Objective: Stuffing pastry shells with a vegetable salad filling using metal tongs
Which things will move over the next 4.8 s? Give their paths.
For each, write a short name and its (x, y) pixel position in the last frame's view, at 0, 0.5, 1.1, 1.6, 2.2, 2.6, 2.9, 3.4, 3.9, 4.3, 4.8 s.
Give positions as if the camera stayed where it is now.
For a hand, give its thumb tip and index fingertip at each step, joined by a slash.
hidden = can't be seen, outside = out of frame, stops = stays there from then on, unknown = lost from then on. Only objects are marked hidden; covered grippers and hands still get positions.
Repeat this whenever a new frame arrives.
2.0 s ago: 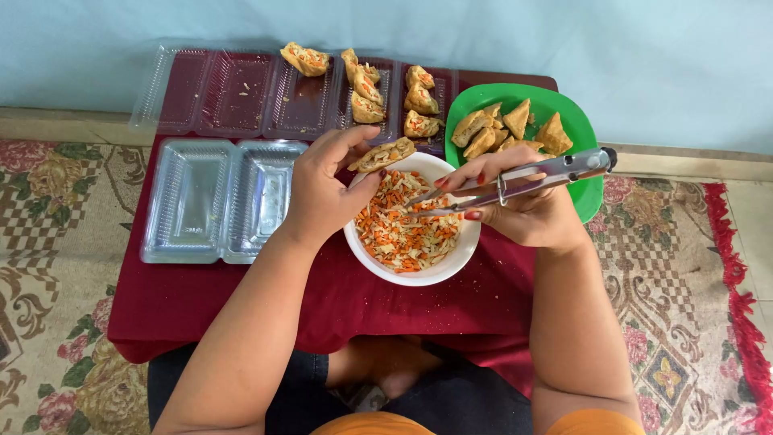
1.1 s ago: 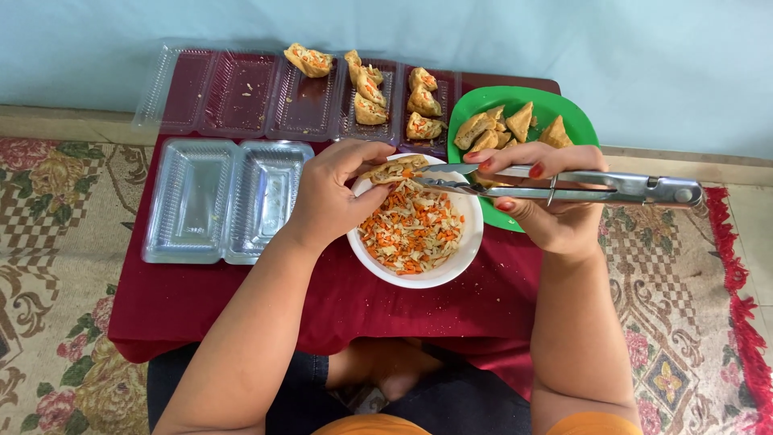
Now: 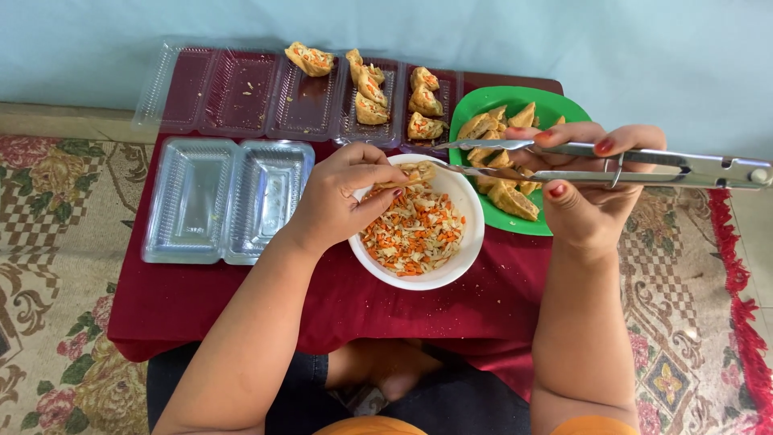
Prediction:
metal tongs: (604, 164) (596, 161) (477, 207) (535, 198) (533, 195) (488, 215) (516, 204) (554, 184) (547, 182) (536, 191) (538, 178)
left hand: (394, 188)/(404, 175) (393, 187)/(396, 172) (393, 183)/(397, 174) (390, 179)/(401, 159) (387, 181)/(392, 147) (390, 181)/(392, 148) (389, 183)/(392, 153) (389, 194)/(395, 159) (390, 194)/(394, 160) stops
right hand: (554, 184)/(604, 152) (549, 183)/(593, 149) (445, 245)/(446, 209) (468, 240)/(489, 201) (478, 225)/(497, 195) (446, 238)/(448, 222) (461, 230)/(479, 219) (495, 204)/(533, 173) (488, 204)/(525, 170) (480, 209)/(508, 175) (479, 197)/(518, 161)

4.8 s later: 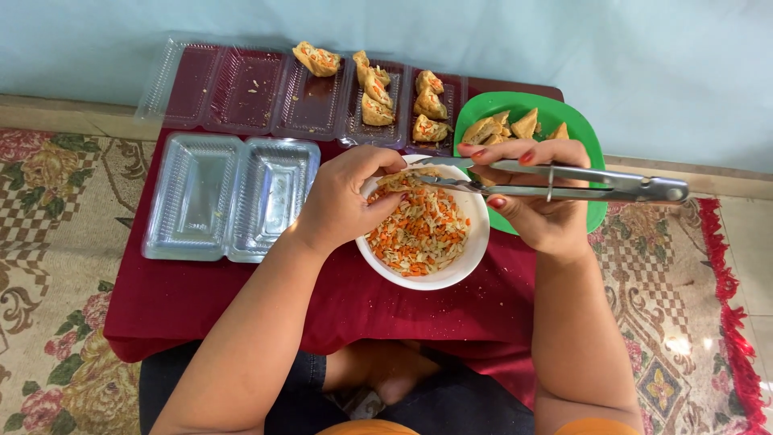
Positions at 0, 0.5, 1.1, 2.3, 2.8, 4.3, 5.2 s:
metal tongs: (548, 181) (514, 205) (484, 213) (541, 172) (563, 182) (552, 177) (562, 163)
right hand: (490, 199)/(529, 164) (468, 234)/(476, 209) (448, 240)/(447, 220) (489, 193)/(526, 158) (507, 219)/(534, 175) (495, 191)/(540, 161) (507, 182)/(550, 150)

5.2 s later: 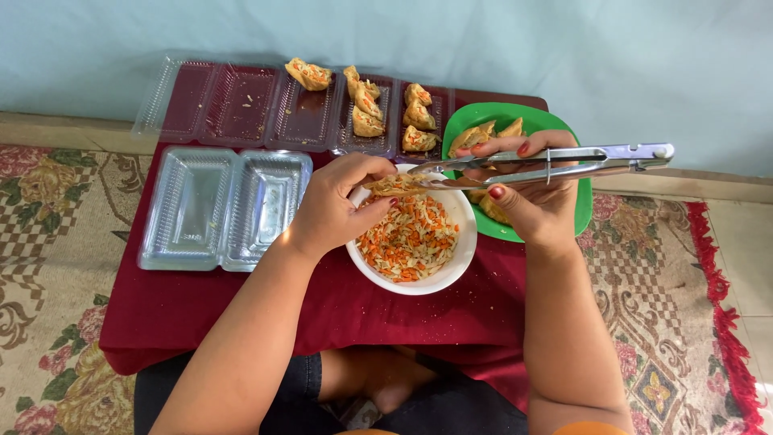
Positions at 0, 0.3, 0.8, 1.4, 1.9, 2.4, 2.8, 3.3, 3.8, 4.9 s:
fried triangular pastry shell: (394, 186) (398, 186) (396, 187) (396, 184) (393, 180) (393, 184) (394, 184) (397, 190) (399, 185) (389, 168)
metal tongs: (541, 166) (548, 161) (531, 170) (537, 177) (529, 176) (532, 179) (521, 183) (518, 188) (565, 163) (478, 208)
left hand: (392, 198)/(390, 178) (392, 197)/(390, 186) (391, 197)/(378, 192) (390, 196)/(386, 177) (391, 194)/(384, 171) (389, 196)/(386, 172) (388, 196)/(387, 172) (390, 199)/(389, 173) (392, 196)/(387, 188) (384, 181)/(373, 162)
right hand: (490, 185)/(530, 154) (502, 180)/(542, 148) (478, 191)/(516, 159) (487, 198)/(524, 169) (479, 190)/(514, 166) (484, 194)/(521, 168) (473, 197)/(505, 174) (463, 205)/(502, 180) (516, 182)/(557, 153) (438, 223)/(453, 211)

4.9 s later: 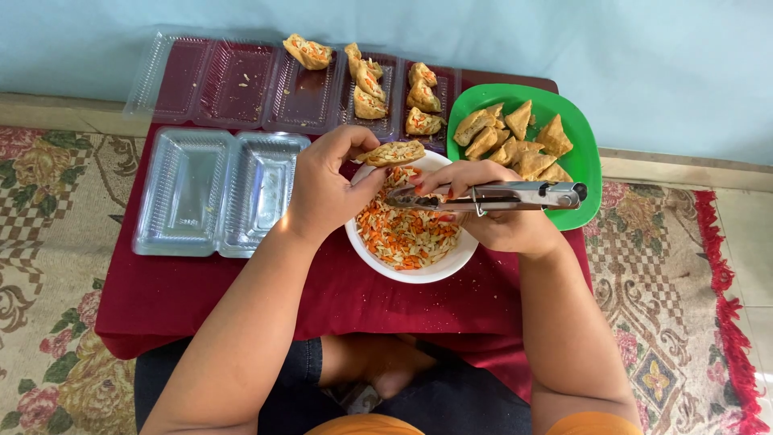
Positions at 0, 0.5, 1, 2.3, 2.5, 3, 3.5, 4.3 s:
metal tongs: (486, 197) (546, 175) (540, 172) (503, 193) (524, 184) (493, 191) (545, 179) (583, 161)
left hand: (385, 167)/(375, 146) (385, 173)/(380, 150) (386, 178)/(384, 154) (386, 165)/(384, 148) (385, 165)/(384, 149) (385, 164)/(384, 149) (390, 176)/(390, 156) (391, 173)/(396, 162)
right hand: (442, 212)/(459, 199) (491, 186)/(531, 165) (486, 187)/(524, 162) (458, 224)/(469, 198) (475, 208)/(489, 184) (450, 212)/(461, 194) (487, 186)/(523, 165) (520, 180)/(568, 150)

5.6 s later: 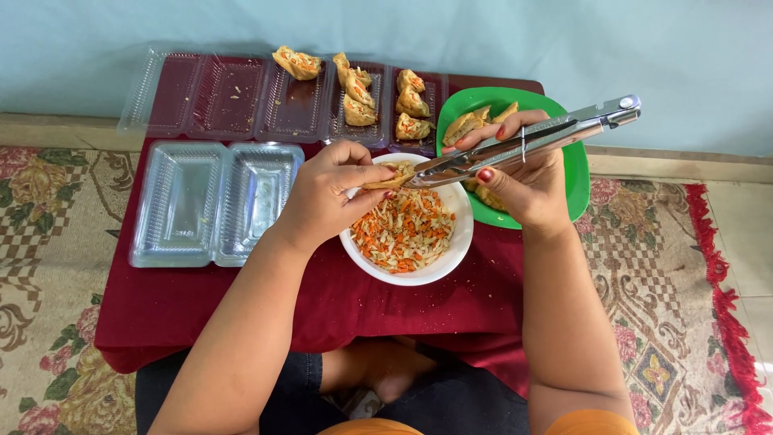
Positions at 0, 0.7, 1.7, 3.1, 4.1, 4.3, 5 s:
fried triangular pastry shell: (389, 178) (386, 167) (369, 155) (379, 160) (373, 159) (370, 155) (375, 162)
metal tongs: (522, 145) (509, 158) (484, 180) (561, 150) (518, 167) (524, 167) (562, 162)
left hand: (385, 186)/(392, 173) (379, 178)/(385, 160) (365, 168)/(364, 124) (376, 170)/(385, 145) (369, 171)/(373, 129) (365, 168)/(368, 126) (373, 173)/(377, 136)
right hand: (474, 168)/(503, 135) (465, 186)/(487, 152) (441, 194)/(455, 174) (513, 171)/(554, 140) (470, 186)/(493, 165) (473, 190)/(500, 162) (510, 181)/(548, 154)

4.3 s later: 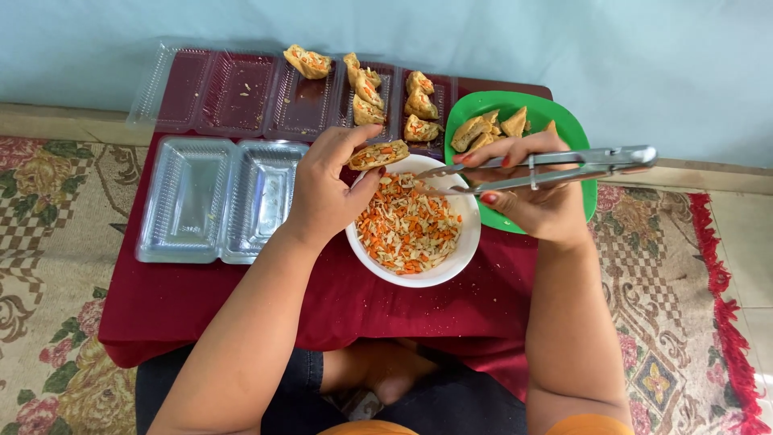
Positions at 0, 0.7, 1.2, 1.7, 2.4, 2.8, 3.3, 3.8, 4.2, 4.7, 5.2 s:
fried triangular pastry shell: (379, 155) (384, 162) (388, 172) (383, 153) (386, 157) (384, 162) (404, 176) (402, 208) (403, 214) (401, 214) (408, 192)
metal tongs: (535, 170) (573, 166) (552, 165) (556, 159) (554, 158) (557, 180) (551, 221) stops
left hand: (373, 167)/(379, 125) (381, 173)/(387, 135) (387, 180)/(394, 146) (376, 161)/(389, 134) (381, 168)/(380, 158) (384, 174)/(382, 153) (398, 188)/(393, 176) (399, 226)/(403, 213) (401, 228)/(407, 210) (401, 228)/(408, 213) (406, 200)/(408, 188)
right hand: (482, 192)/(511, 165) (520, 185)/(560, 158) (499, 188)/(541, 156) (503, 185)/(543, 152) (503, 181)/(543, 147) (501, 193)/(540, 164) (517, 218)/(550, 205) (520, 218)/(552, 206) (521, 220)/(553, 207) (525, 220)/(555, 208) (518, 220)/(550, 207)

